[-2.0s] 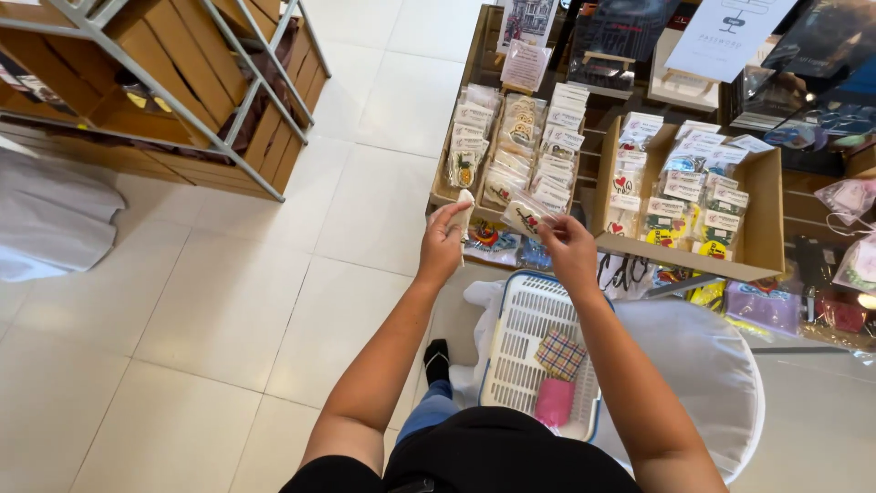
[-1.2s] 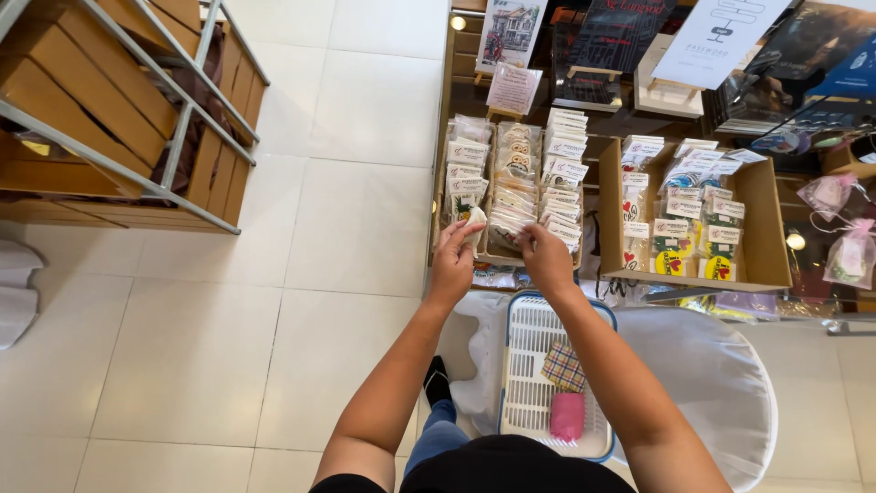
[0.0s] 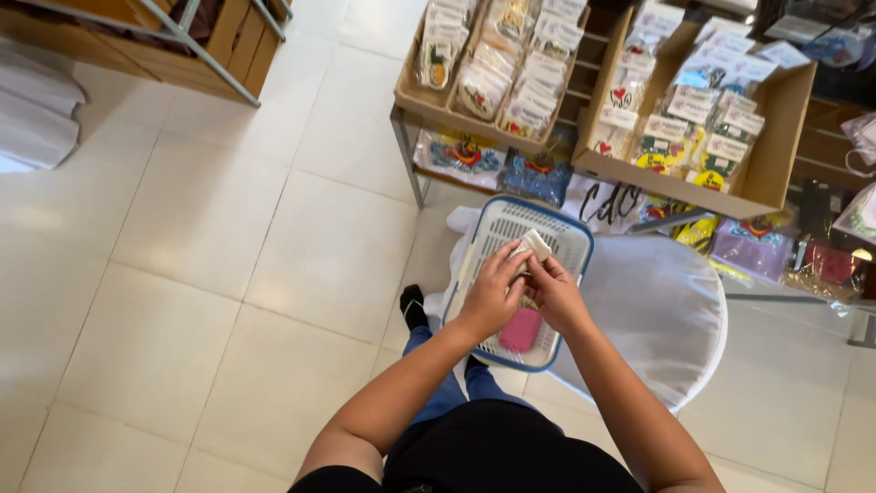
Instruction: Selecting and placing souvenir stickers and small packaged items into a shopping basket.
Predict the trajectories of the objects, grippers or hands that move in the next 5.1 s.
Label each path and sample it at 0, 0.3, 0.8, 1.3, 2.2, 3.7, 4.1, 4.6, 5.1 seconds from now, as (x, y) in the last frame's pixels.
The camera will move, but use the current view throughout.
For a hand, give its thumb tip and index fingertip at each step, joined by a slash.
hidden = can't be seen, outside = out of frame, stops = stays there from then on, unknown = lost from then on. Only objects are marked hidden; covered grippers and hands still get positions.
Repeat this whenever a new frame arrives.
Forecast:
small white cloth pouch: (532, 248) (519, 300) (482, 303) (506, 308) (513, 323) (453, 339) (411, 327) (458, 293) (427, 220)
plaid cloth pouch: (535, 281) (535, 281) (535, 281) (536, 277) (525, 315) (516, 321) stops
left hand: (520, 282)/(532, 251) (501, 325)/(513, 291) (476, 317)/(484, 290) (501, 322)/(506, 298) (510, 340)/(514, 311) (447, 372)/(441, 331) (401, 353)/(404, 313) (453, 324)/(449, 281) (424, 237)/(430, 208)
right hand: (533, 258)/(528, 251) (511, 307)/(512, 303) (533, 315)/(538, 309) (534, 292)/(545, 282) (541, 325)/(536, 322) (448, 341)/(451, 335) (412, 331)/(417, 325) (471, 294)/(473, 289) (497, 221)/(494, 205)

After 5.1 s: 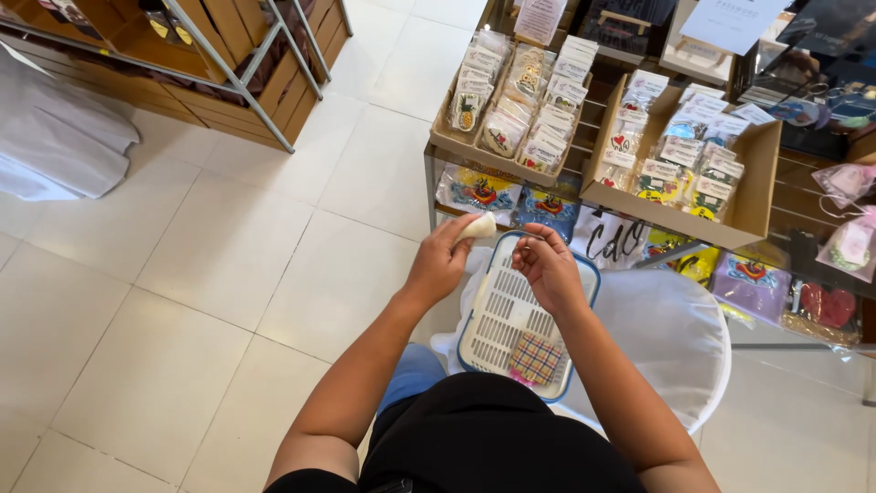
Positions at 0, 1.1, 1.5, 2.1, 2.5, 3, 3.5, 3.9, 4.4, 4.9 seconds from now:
small white cloth pouch: (479, 227) (447, 117) (445, 108) (466, 167) (519, 269) (527, 321) (493, 359) (526, 402) (643, 420) (668, 419)
left hand: (474, 242)/(483, 217) (444, 125)/(449, 107) (440, 117)/(449, 97) (468, 181)/(469, 155) (517, 284)/(523, 261) (510, 340)/(527, 314) (470, 394)/(480, 362) (512, 436)/(518, 391) (647, 476)/(633, 421) (685, 470)/(663, 424)
right hand: (530, 240)/(529, 227) (459, 137)/(473, 125) (459, 132)/(470, 122) (476, 200)/(480, 188) (537, 301)/(535, 289) (526, 335)/(525, 322) (494, 367)/(494, 357) (525, 405)/(528, 396) (647, 416)/(635, 408) (667, 408)/(663, 411)

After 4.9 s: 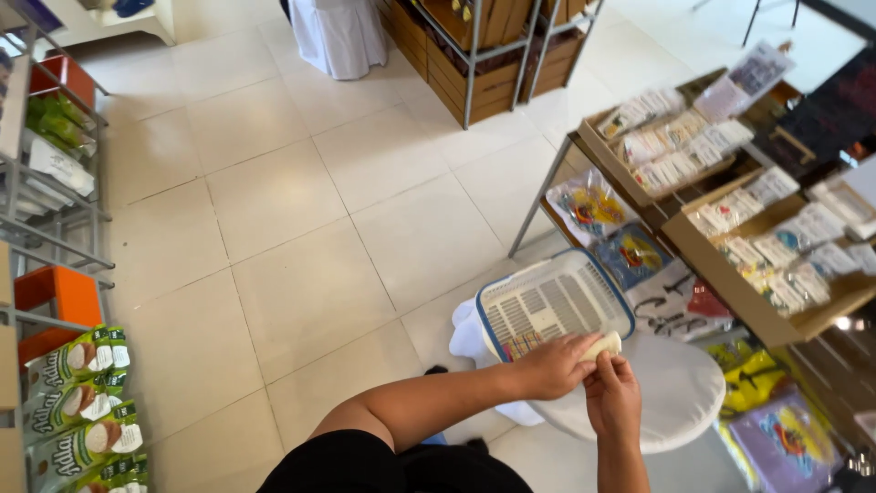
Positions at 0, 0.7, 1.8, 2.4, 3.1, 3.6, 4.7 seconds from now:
small white cloth pouch: (604, 346) (530, 313) (522, 317) (522, 321) hidden hidden hidden
plaid cloth pouch: (521, 345) (521, 345) (533, 335) (577, 312) (606, 322) (612, 344) (496, 184)
left hand: (590, 364)/(597, 333) (525, 314)/(540, 301) (520, 308)/(528, 299) (522, 313)/(529, 307) (594, 306)/(586, 294) (600, 323)/(591, 323) (486, 213)/(498, 178)
right hand: (610, 356)/(605, 359) (581, 368)/(582, 367) (544, 340)/(551, 336) (585, 319)/(578, 323) (633, 333)/(626, 330) (649, 367)/(648, 360) (498, 215)/(508, 205)

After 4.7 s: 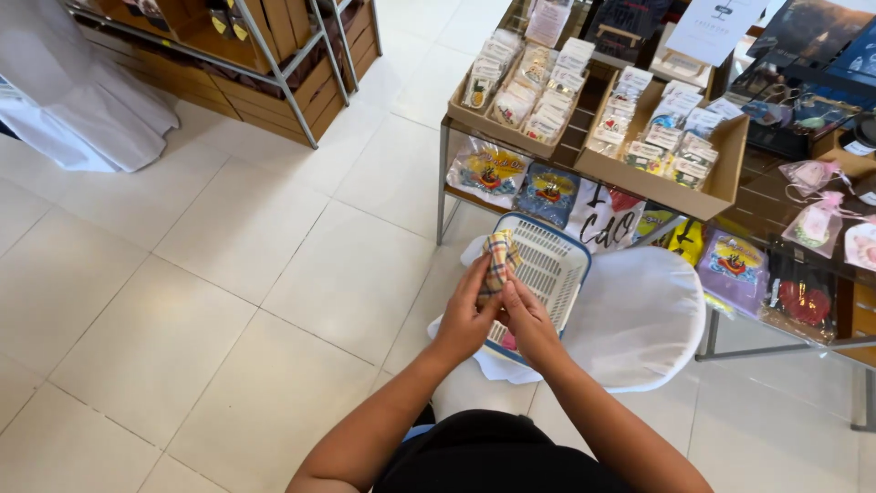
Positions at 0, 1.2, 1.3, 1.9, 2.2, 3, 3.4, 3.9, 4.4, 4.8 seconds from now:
plaid cloth pouch: (497, 262) (596, 179) (594, 172) (537, 116) (510, 83) (506, 77) (514, 81) (539, 200) (505, 286) (491, 288)
packaged 'I love' stickers: (541, 129) (541, 129) (541, 129) (541, 129) (541, 129) (551, 143) (560, 136) (562, 236) (514, 308) (497, 315)
left hand: (504, 295)/(492, 253) (588, 200)/(592, 181) (591, 183)/(595, 167) (541, 131)/(545, 136) (516, 101)/(520, 97) (519, 102)/(518, 113) (528, 106)/(531, 108) (549, 224)/(548, 225) (512, 298)/(507, 296) (493, 298)/(493, 290)
right hand: (509, 285)/(501, 263) (570, 210)/(585, 196) (570, 209)/(576, 196) (528, 155)/(534, 148) (545, 142)/(553, 143) (557, 150)/(559, 146) (570, 138)/(575, 135) (577, 240)/(580, 239) (518, 318)/(528, 315) (500, 326)/(508, 326)

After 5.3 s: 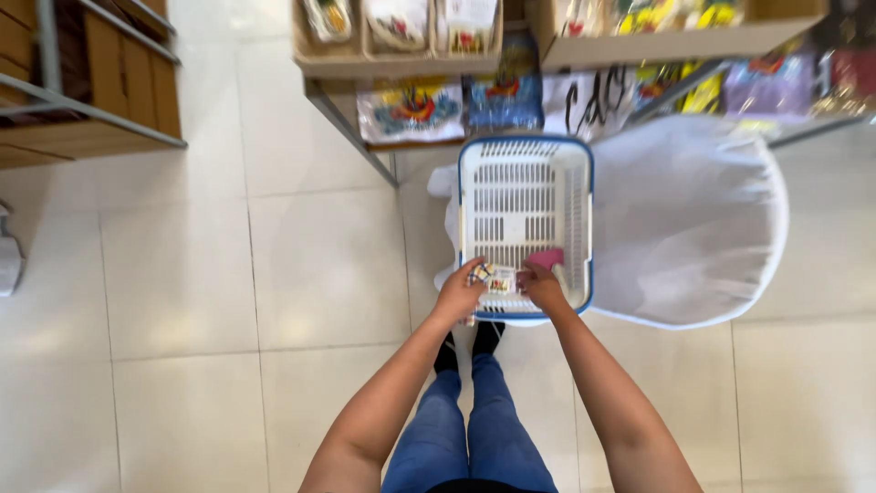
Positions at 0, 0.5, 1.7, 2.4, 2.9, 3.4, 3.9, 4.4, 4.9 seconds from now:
plaid cloth pouch: (478, 275) (474, 272) (388, 68) (373, 51) (378, 53) (377, 50) (460, 220) (472, 303) hidden
packaged 'I love' stickers: (467, 36) (467, 36) (441, 58) (448, 44) (451, 31) (472, 25) (528, 213) (526, 284) (496, 257)
left hand: (483, 287)/(485, 262) (502, 277)/(493, 235) (385, 54)/(402, 50) (367, 25)/(385, 23) (372, 24)/(393, 22) (394, 32)/(404, 19) (490, 229)/(495, 214) (489, 306)/(487, 290) (484, 276)/(477, 261)
right hand: (523, 278)/(524, 262) (541, 263)/(535, 236) (460, 60)/(477, 32) (472, 53)/(478, 45) (475, 36)/(482, 28) (502, 22)/(509, 16) (542, 208)/(547, 182) (535, 283)/(539, 266) (501, 253)/(512, 246)

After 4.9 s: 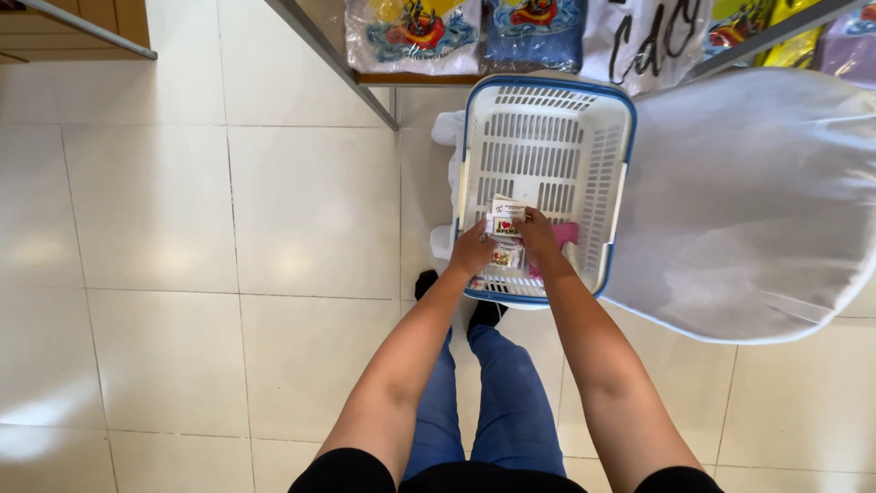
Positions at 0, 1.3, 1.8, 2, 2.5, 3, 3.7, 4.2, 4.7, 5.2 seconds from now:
plaid cloth pouch: hidden (517, 280) (454, 223) (409, 126) (371, 1) outside outside outside (388, 3) (469, 231)
packaged 'I love' stickers: (506, 219) (496, 241) stops
packaged 'I love' stickers: outside outside outside outside outside outside outside outside outside (519, 225)
left hand: (493, 240)/(485, 222) (551, 295)/(550, 256) (480, 187)/(483, 135) (433, 83)/(435, 38) outside outside outside outside outside (499, 234)/(494, 206)
right hand: (512, 216)/(524, 208) (572, 263)/(563, 235) (574, 146)/(566, 113) (533, 34)/(545, 9) outside outside outside outside outside (539, 219)/(547, 211)

